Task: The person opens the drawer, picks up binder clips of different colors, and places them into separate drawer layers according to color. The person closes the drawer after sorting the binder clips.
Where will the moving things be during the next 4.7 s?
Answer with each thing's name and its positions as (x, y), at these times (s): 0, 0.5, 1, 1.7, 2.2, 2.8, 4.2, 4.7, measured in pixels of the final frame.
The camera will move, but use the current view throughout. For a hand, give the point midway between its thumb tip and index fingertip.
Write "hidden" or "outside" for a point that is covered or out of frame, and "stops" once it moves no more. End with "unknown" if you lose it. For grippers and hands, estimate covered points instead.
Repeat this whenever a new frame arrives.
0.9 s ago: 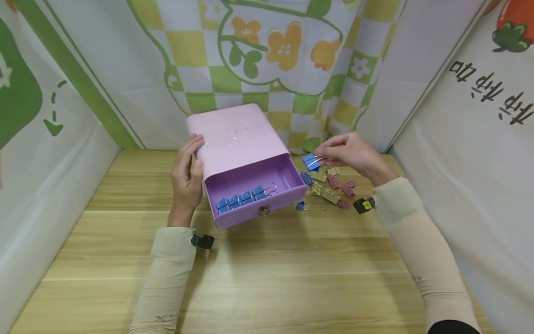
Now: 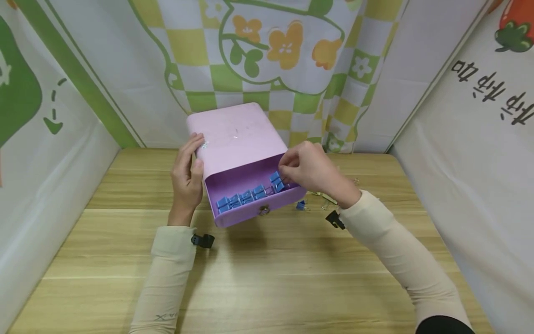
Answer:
right hand: (272, 170) (269, 178) (277, 176) (277, 182) (291, 157) (298, 165) (296, 178) (299, 167)

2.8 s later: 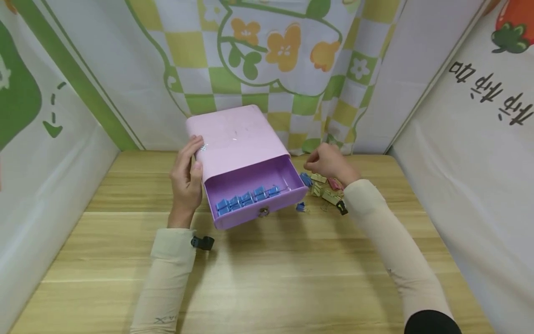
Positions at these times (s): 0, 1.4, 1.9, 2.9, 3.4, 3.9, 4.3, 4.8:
blue binder clip: (306, 179) hidden (303, 170) (290, 164) (276, 170) (272, 176) stops
right hand: (297, 167) (296, 179) (298, 168) (282, 162) (270, 170) (271, 171) (267, 174) (277, 175)

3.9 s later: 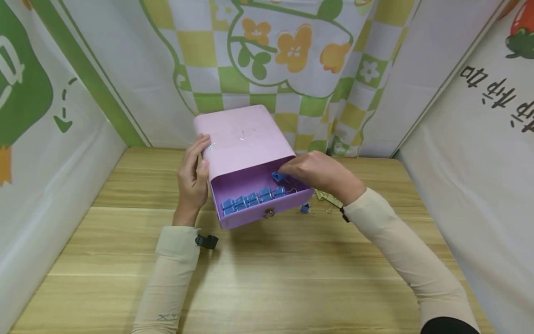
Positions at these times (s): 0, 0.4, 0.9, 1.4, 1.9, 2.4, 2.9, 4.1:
small blue binder clip: (305, 209) (305, 209) (305, 209) (305, 209) (305, 209) (305, 209) (306, 210) (315, 168)
right hand: (278, 172) (274, 175) (284, 176) (314, 181) (308, 208) (303, 211) (303, 205) (314, 160)

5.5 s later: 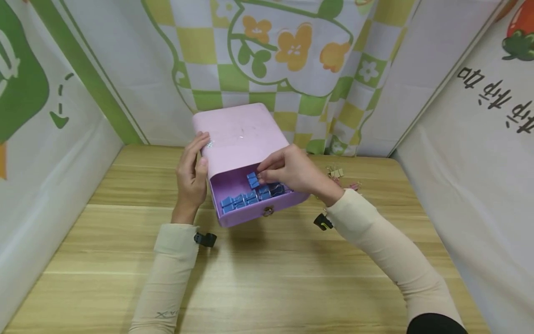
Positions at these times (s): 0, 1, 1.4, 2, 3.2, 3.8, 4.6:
purple drawer: (260, 191) (260, 191) (260, 191) (260, 191) (255, 176) (252, 171) (252, 170)
right hand: (251, 175) (285, 171) (279, 218) (259, 219) (249, 187) (246, 182) (256, 198)

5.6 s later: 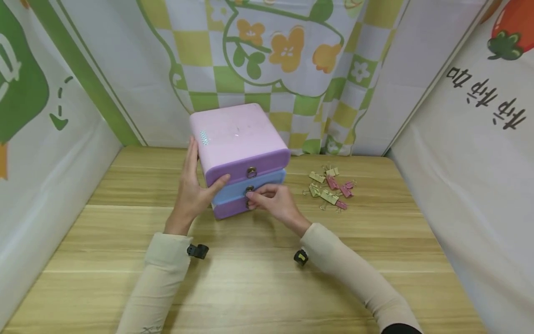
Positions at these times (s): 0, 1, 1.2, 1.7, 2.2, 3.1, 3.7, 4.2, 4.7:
light blue drawer: (246, 188) (252, 195) (254, 198) (256, 204) stops
large yellow binder clip: (330, 197) (330, 197) (330, 197) (330, 197) (330, 197) (330, 197) (328, 193) (322, 191) (298, 173)
left hand: (207, 158) (207, 157) (207, 157) (208, 158) (192, 150) (197, 147) stops
right hand: (243, 196) (251, 207) (254, 213) (259, 228) (266, 236) (318, 194) (327, 186) (324, 187) (303, 172)

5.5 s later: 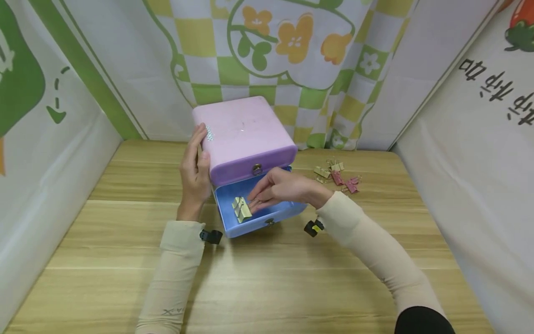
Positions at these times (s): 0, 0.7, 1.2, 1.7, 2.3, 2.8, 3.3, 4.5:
large yellow binder clip: (242, 209) (237, 216) stops
right hand: (246, 200) (247, 213) (248, 211) (257, 201) (285, 177) (304, 176) (312, 182) (321, 182)

